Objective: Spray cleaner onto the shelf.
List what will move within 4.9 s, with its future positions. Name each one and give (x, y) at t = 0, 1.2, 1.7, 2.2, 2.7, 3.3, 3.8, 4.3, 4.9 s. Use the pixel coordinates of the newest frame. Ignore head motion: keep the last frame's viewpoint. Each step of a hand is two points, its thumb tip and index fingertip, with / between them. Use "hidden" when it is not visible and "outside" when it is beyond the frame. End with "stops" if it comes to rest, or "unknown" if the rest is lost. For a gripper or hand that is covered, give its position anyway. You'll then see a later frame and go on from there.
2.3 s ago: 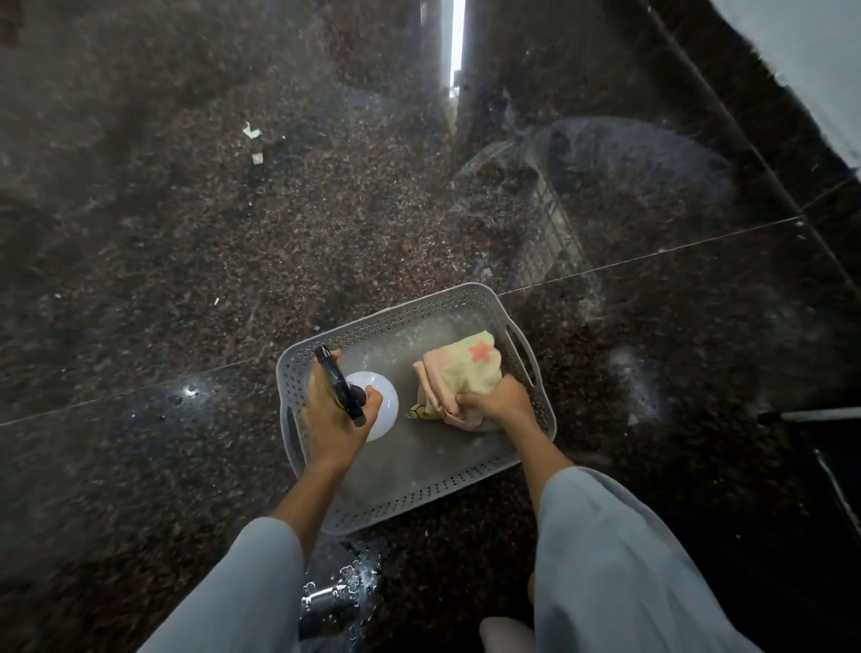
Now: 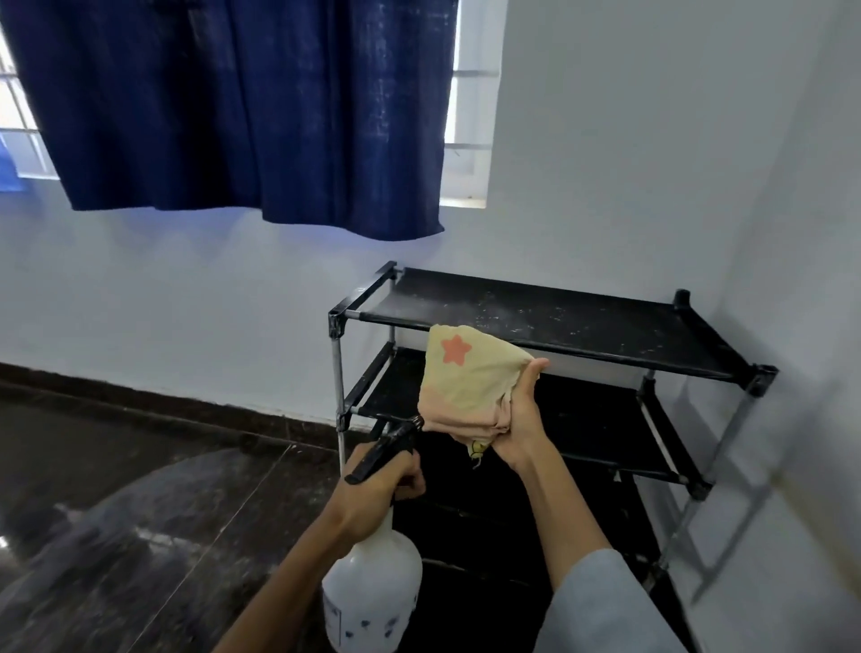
white spray bottle with black nozzle: (373, 565) (395, 538) (388, 551) (381, 554) (394, 543) (392, 546) (386, 550) (391, 548) (400, 539)
yellow and pink rag with a star: (468, 386) (472, 402) (481, 403) (475, 403) (466, 407) stops
left hand: (425, 462)/(418, 478) (463, 451)/(460, 461) (440, 466)/(434, 481) (422, 471)/(415, 487) (450, 457)/(449, 462) (460, 439)/(444, 468) (443, 446)/(436, 463) (454, 459)/(438, 469) (462, 450)/(454, 461)
right hand: (543, 353)/(478, 362) (527, 365)/(490, 407) (537, 366)/(505, 421) (534, 378)/(507, 426) (524, 380)/(492, 423) (516, 376)/(470, 400) (515, 377)/(471, 405) (510, 378)/(466, 403) (506, 376)/(466, 394)

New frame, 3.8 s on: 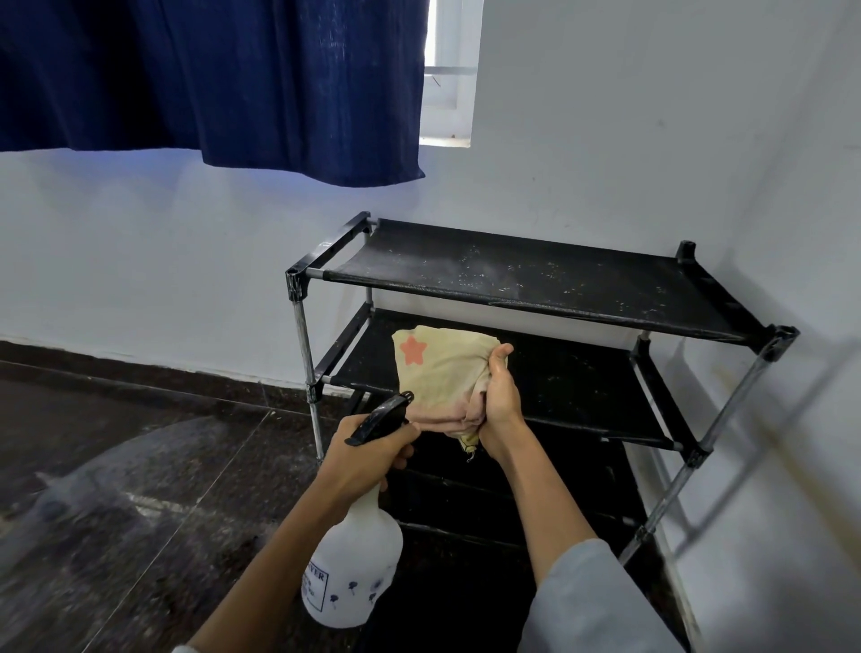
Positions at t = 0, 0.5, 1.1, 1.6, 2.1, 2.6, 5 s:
white spray bottle with black nozzle: (355, 541) (361, 539) (371, 529) (357, 556) (365, 555) (361, 533) (398, 373)
yellow and pink rag with a star: (445, 378) (441, 380) (440, 377) (444, 377) (448, 378) (438, 370) (588, 336)
left hand: (420, 424)/(413, 442) (433, 437)/(414, 449) (441, 427)/(432, 440) (432, 447)/(415, 464) (424, 447)/(407, 471) (419, 421)/(401, 435) (476, 284)/(457, 289)
right hand: (502, 343)/(452, 375) (496, 344)/(448, 372) (492, 342)/(447, 362) (500, 341)/(458, 375) (502, 343)/(458, 370) (479, 338)/(438, 361) (654, 327)/(580, 312)

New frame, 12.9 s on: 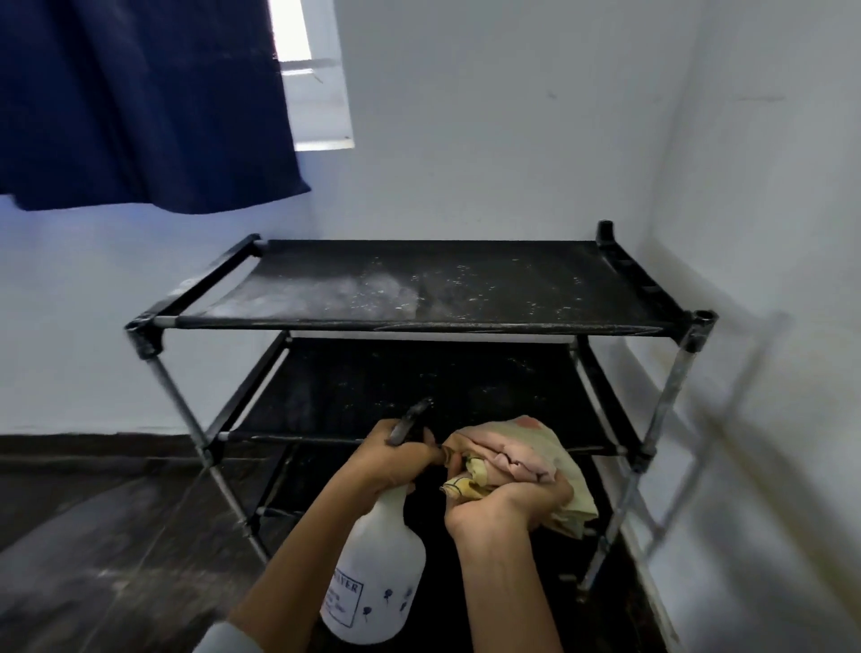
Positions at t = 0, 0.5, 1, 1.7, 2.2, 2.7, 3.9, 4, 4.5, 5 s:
white spray bottle with black nozzle: (378, 552) (228, 636) (255, 619) (280, 602) (287, 601) (328, 597) (418, 595) (425, 597) (470, 609) (475, 621)
yellow and pink rag with a star: hidden hidden (457, 538) (447, 586) (454, 591) (468, 577) (517, 588) (523, 589) (552, 598) (559, 603)
left hand: (442, 454)/(440, 450) (275, 547)/(269, 548) (270, 553)/(276, 525) (299, 504)/(294, 503) (330, 506)/(324, 514) (378, 510)/(371, 514) (456, 518)/(445, 512) (470, 526)/(461, 525) (515, 546)/(508, 540) (511, 563)/(498, 541)

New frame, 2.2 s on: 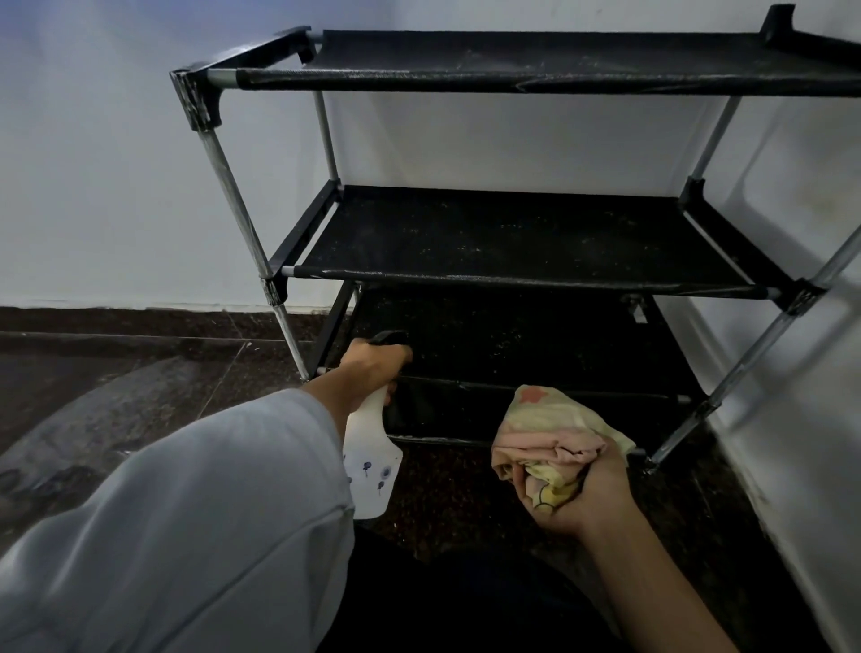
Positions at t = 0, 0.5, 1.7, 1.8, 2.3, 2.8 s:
white spray bottle with black nozzle: (370, 447) (413, 446) (509, 448) (518, 449) (566, 462) (570, 474)
yellow and pink rag with a star: (556, 442) (573, 427) (630, 438) (635, 440) (674, 448) (683, 452)
left hand: (409, 357)/(402, 366) (464, 362)/(452, 369) (549, 375)/(536, 369) (566, 383)/(556, 381) (618, 403)/(606, 399) (614, 419)/(589, 403)
right hand: (582, 420)/(531, 431) (604, 402)/(549, 416) (665, 415)/(607, 417) (671, 416)/(607, 419) (707, 421)/(654, 427) (723, 436)/(663, 438)

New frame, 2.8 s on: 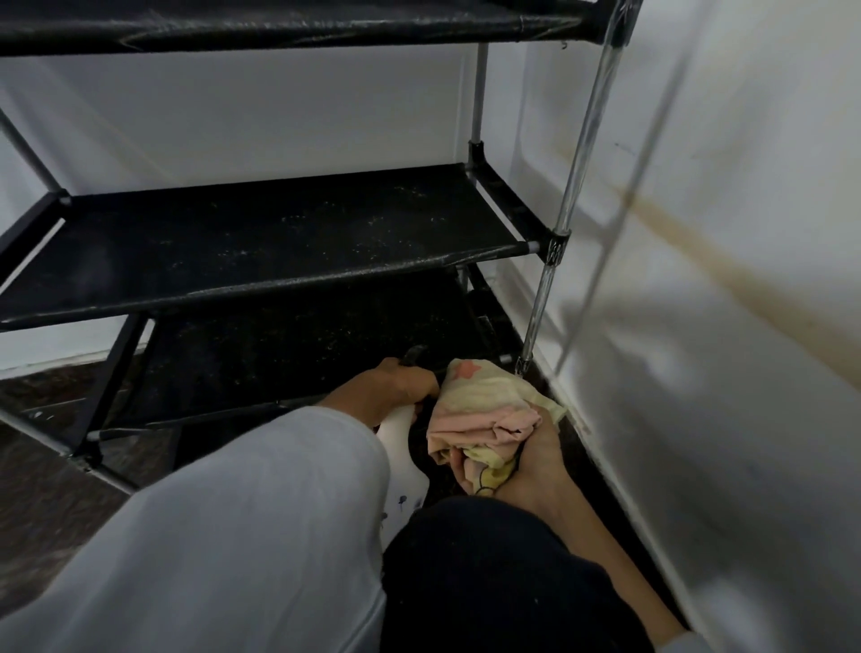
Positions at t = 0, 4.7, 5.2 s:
white spray bottle with black nozzle: (402, 469) (387, 549) (336, 554)
left hand: (431, 400)/(415, 388) (431, 463)/(430, 464) (372, 469)/(369, 462)

